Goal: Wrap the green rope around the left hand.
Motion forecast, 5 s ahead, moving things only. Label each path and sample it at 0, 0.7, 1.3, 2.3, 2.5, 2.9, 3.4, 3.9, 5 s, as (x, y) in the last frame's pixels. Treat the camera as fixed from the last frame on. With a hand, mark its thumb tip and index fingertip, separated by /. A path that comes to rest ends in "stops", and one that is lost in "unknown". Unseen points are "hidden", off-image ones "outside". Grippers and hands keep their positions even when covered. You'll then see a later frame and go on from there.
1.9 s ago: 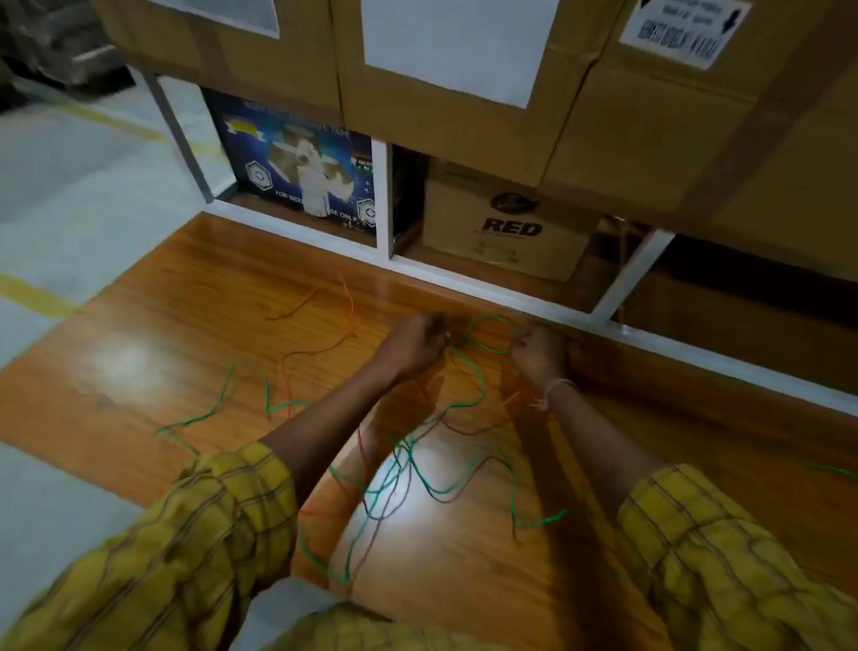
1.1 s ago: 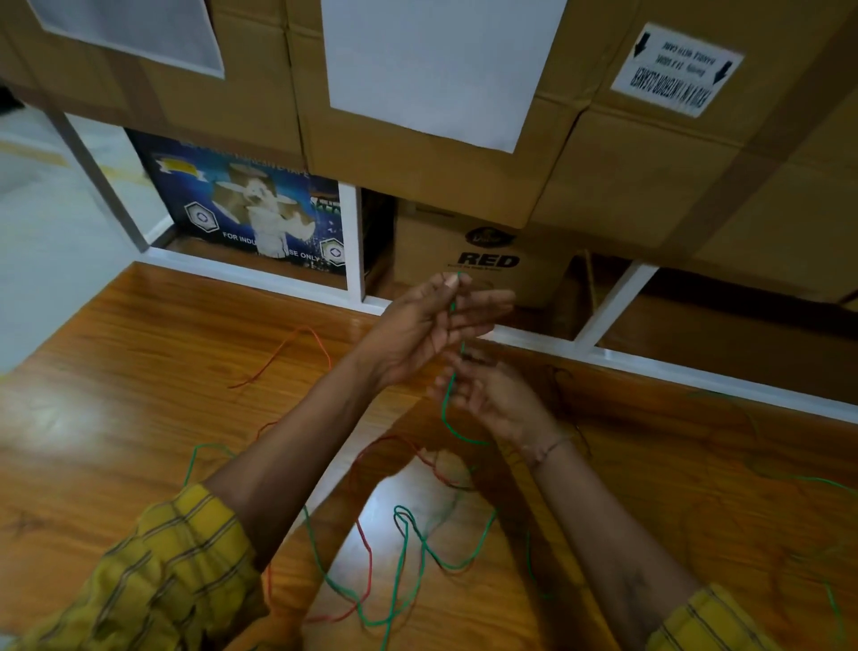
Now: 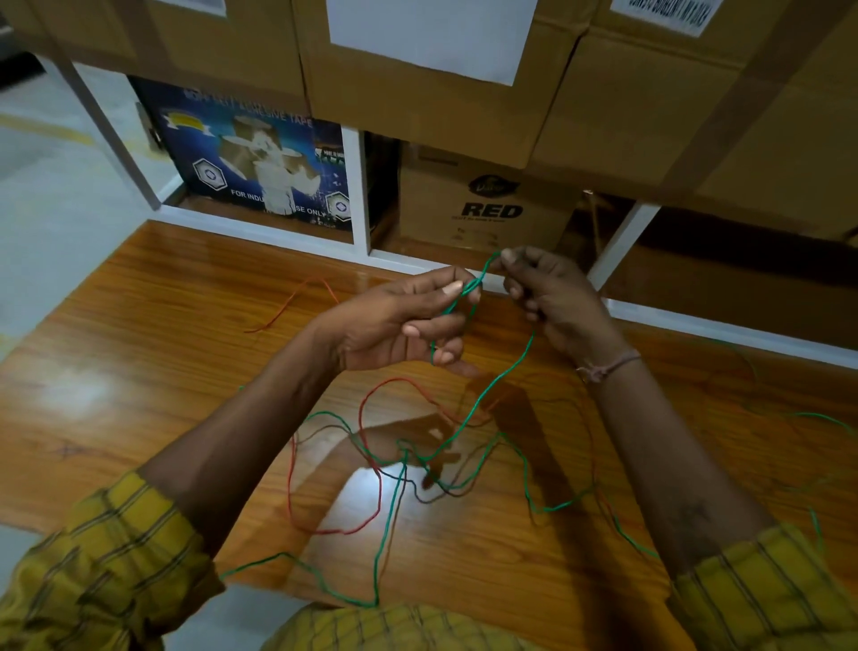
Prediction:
green rope: (469, 293) (439, 344) (455, 290) (434, 296) (435, 303) (428, 256) (418, 255) (433, 276) (434, 307)
left hand: (457, 293)/(478, 305) (427, 251)/(434, 252) (446, 296)/(470, 302) (436, 294)/(433, 308) (443, 292)/(459, 301) (422, 241)/(453, 232) (419, 272)/(423, 268) (426, 264)/(463, 276) (414, 249)/(462, 302)
right hand: (506, 253)/(495, 270) (451, 374)/(434, 380) (499, 249)/(488, 268) (512, 263)/(506, 280) (501, 252)/(493, 266) (433, 321)/(410, 342) (472, 337)/(452, 335) (475, 253)/(467, 270) (498, 246)/(488, 266)

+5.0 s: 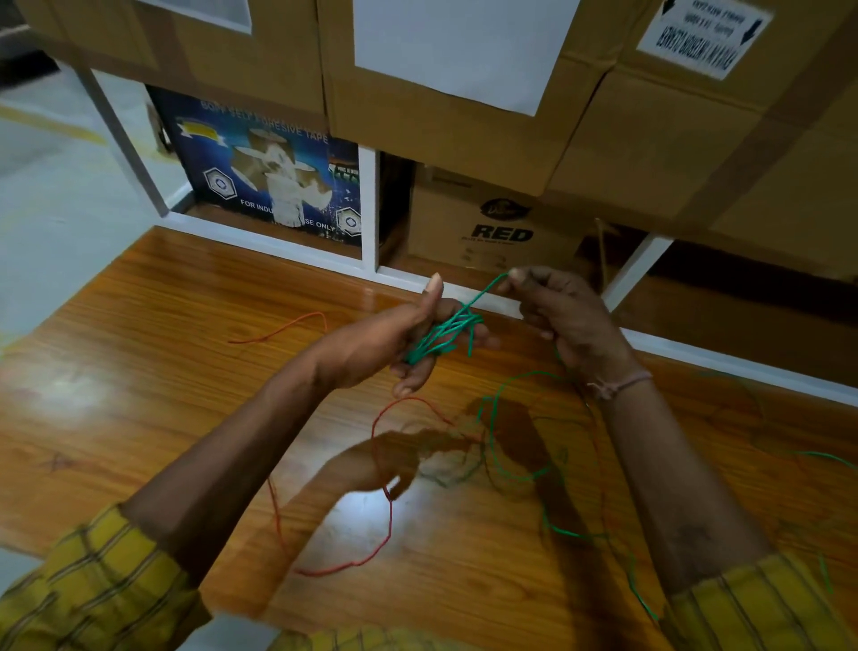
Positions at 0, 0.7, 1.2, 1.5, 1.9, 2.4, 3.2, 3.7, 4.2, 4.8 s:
green rope: (446, 333) (424, 296) (449, 329) (430, 276) (433, 299) (452, 352) (435, 326) (448, 318) (437, 312) (429, 416)
left hand: (430, 275)/(475, 330) (422, 255)/(438, 271) (418, 251)/(488, 335) (361, 210)/(468, 263) (430, 264)/(452, 310) (396, 261)/(486, 349) (419, 282)/(442, 335) (364, 231)/(494, 315) (343, 240)/(459, 289) (384, 340)/(471, 401)
right hand: (513, 274)/(502, 294) (457, 402)/(442, 409) (511, 289)/(501, 305) (444, 365)/(437, 392) (456, 388)/(453, 398) (506, 293)/(500, 307) (480, 366)/(483, 376) (490, 306)/(481, 317) (424, 419)/(421, 439) (483, 353)/(484, 358)

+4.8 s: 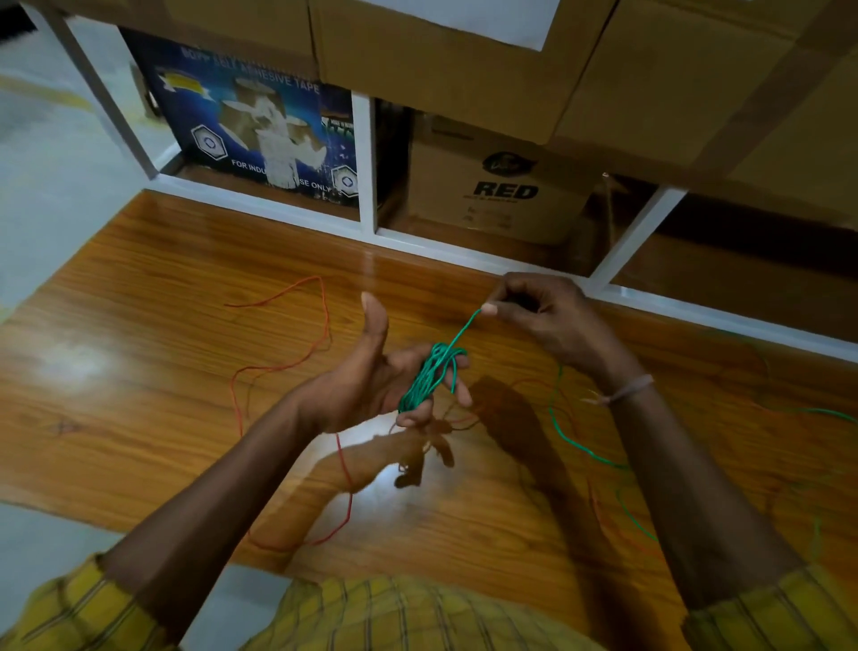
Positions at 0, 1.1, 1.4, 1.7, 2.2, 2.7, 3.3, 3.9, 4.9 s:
green rope: (432, 375) (436, 369) (442, 376) (424, 338) (422, 354) (431, 374) (416, 322) (438, 374) (427, 332)
left hand: (383, 294)/(474, 359) (369, 294)/(461, 338) (357, 293)/(483, 354) (313, 259)/(464, 305) (361, 288)/(441, 322) (354, 293)/(471, 355) (326, 276)/(434, 292) (402, 312)/(476, 360) (409, 294)/(453, 321)
right hand: (486, 310)/(487, 316) (493, 345)/(496, 356) (478, 300)/(476, 311) (441, 386)/(422, 399) (470, 387)/(461, 392) (469, 324)/(472, 345) (450, 446)/(432, 436) (502, 296)/(494, 317) (481, 357)/(487, 368)

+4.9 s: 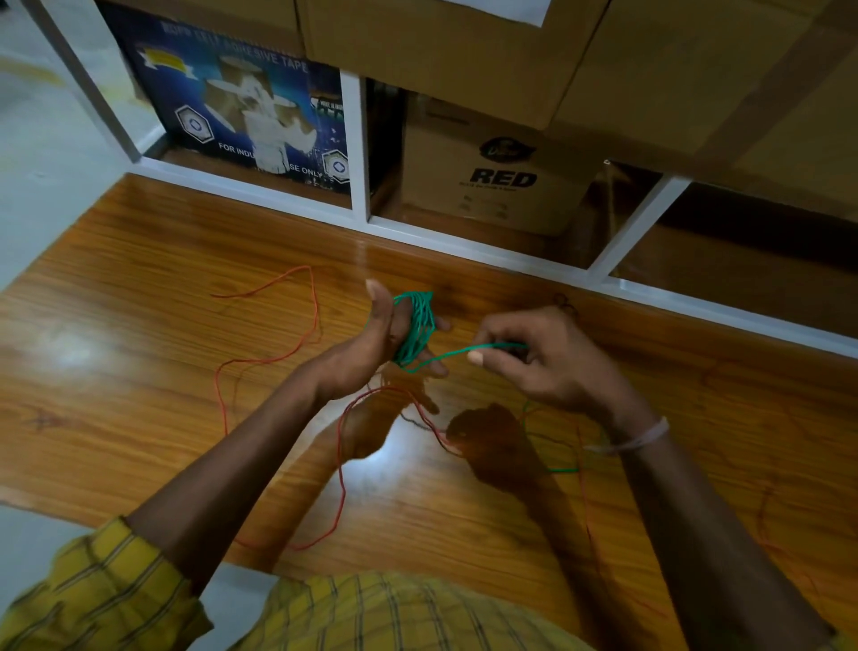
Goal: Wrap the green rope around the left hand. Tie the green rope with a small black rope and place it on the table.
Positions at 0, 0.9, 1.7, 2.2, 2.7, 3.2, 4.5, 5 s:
green rope: (417, 328) (406, 282) (419, 340) (396, 266) (419, 323) (415, 327) (433, 335) (441, 356)
left hand: (396, 289)/(446, 315) (311, 236)/(432, 250) (360, 259)/(457, 333) (336, 210)/(431, 246) (417, 281)/(433, 333) (410, 267)/(408, 313) (440, 277)/(426, 307) (440, 315)/(431, 325)
right hand: (473, 354)/(479, 366) (421, 364)/(421, 375) (482, 263)/(482, 266) (401, 415)/(386, 407) (453, 288)/(457, 294) (447, 305)/(444, 304) (455, 323)/(470, 331) (455, 350)/(468, 357)

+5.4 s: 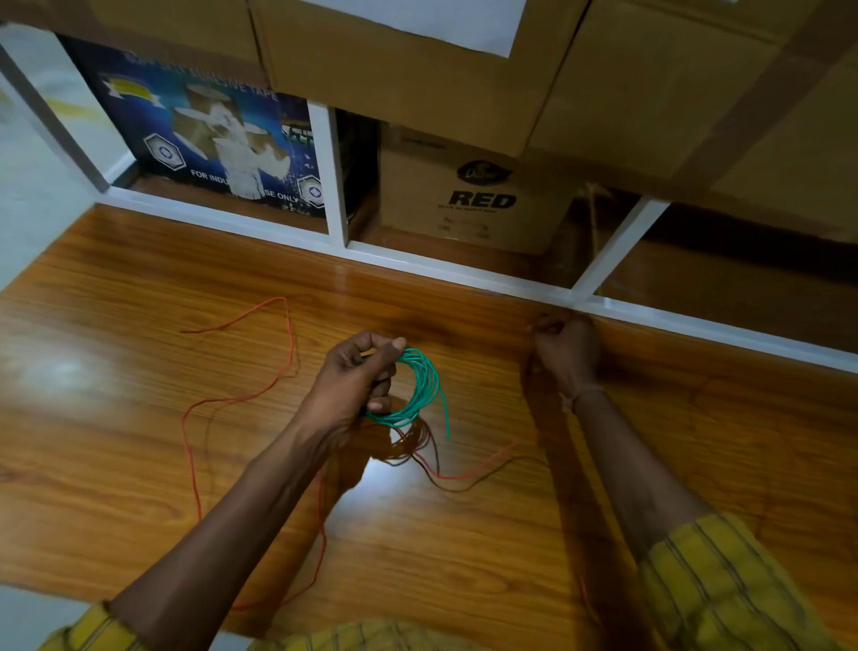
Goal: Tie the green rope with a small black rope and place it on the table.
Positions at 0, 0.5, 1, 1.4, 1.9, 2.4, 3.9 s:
green rope: (413, 387) (414, 382) (416, 377) (412, 376) (408, 372) (413, 367) (416, 366)
small black rope: (536, 330) (507, 324) (464, 314) (405, 375) (399, 363) (417, 346) (413, 329)
left hand: (404, 345)/(395, 355) (404, 339)/(396, 349) (400, 336)/(394, 350) (403, 329)/(397, 347) (404, 322)/(399, 342) (401, 319)/(393, 329) (405, 326)/(414, 332)
right hand: (531, 327)/(532, 328) (531, 314)/(534, 332) (484, 330)/(479, 330) (440, 371)/(425, 367) (423, 363)/(431, 330) (425, 358)/(437, 330) (431, 322)/(458, 302)

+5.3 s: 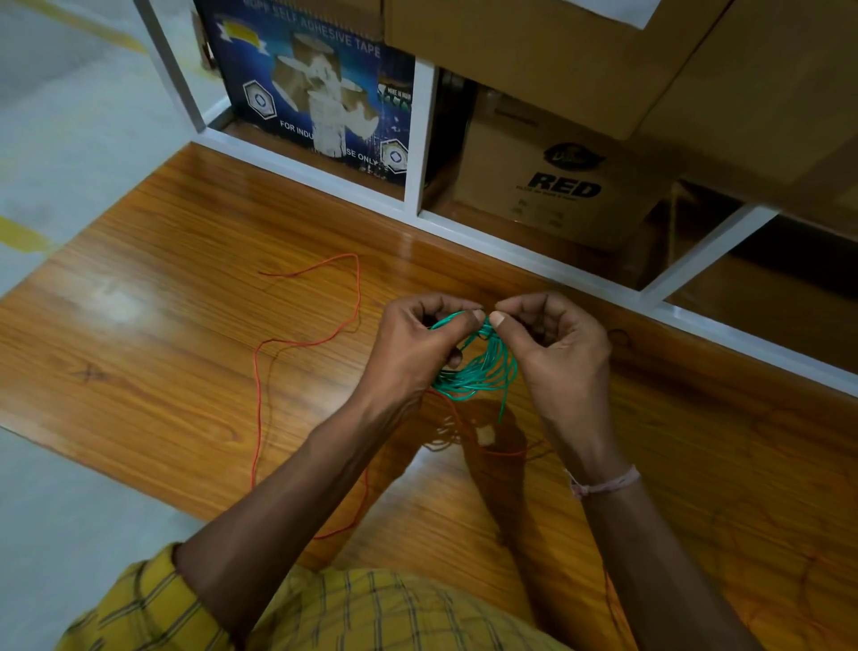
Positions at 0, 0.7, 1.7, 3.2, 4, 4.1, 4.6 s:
green rope: (479, 360) (481, 357) (487, 366) (487, 370) (459, 365) stops
small black rope: (487, 325) (493, 325) (500, 329) (504, 332) (495, 334) stops
left hand: (475, 316)/(478, 317) (479, 316)/(482, 319) (491, 321)/(490, 325) (494, 332)/(499, 333) (486, 337)/(483, 329) (484, 339)/(480, 331) (473, 336)/(477, 334)
right hand: (500, 319)/(503, 313) (505, 330)/(509, 326) (514, 336)/(515, 327) (513, 339)/(516, 318) (506, 333)/(505, 332) (504, 333)/(504, 332) (507, 322)/(505, 323)

